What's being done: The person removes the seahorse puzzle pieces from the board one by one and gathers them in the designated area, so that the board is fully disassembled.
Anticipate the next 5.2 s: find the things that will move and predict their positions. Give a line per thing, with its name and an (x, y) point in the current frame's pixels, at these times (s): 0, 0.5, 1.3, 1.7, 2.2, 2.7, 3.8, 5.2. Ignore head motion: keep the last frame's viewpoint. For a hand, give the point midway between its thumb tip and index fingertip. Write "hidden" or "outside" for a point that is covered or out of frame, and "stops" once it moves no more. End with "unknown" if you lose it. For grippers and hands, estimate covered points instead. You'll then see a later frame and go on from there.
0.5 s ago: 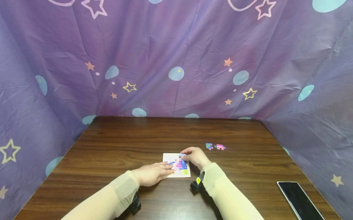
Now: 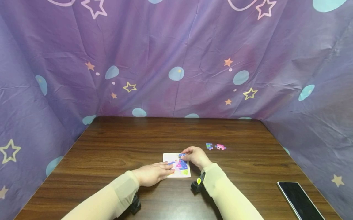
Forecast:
blue-purple corner puzzle piece: (182, 156) (182, 155) (211, 147) (229, 146) (232, 148) stops
right hand: (186, 155) (187, 153) (214, 144) (231, 144) (236, 146) (236, 145) (192, 149) (177, 158)

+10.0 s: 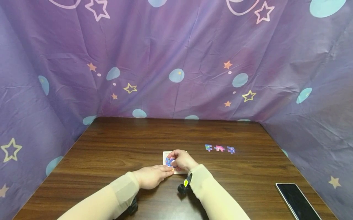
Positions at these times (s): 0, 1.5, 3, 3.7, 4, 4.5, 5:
blue and white edge puzzle piece: (169, 161) (169, 161) (170, 159) (173, 155) (184, 154) (207, 153) (212, 156)
right hand: (175, 161) (175, 159) (177, 158) (179, 152) (190, 151) (212, 150) (216, 153)

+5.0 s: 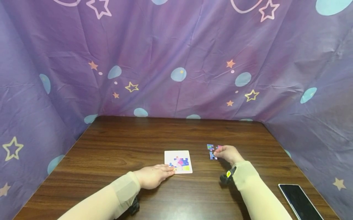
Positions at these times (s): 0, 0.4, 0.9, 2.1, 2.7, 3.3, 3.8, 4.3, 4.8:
right hand: (218, 153) (218, 154) (209, 150) (183, 159) (183, 159) (183, 159) stops

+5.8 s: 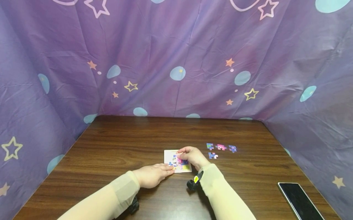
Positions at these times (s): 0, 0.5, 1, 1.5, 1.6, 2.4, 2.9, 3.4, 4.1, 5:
pink and white center puzzle piece: (179, 156) (183, 154) (206, 153) (222, 154) stops
right hand: (182, 154) (187, 150) (210, 148) (227, 149) (227, 150) (227, 152) (206, 149) (189, 157) stops

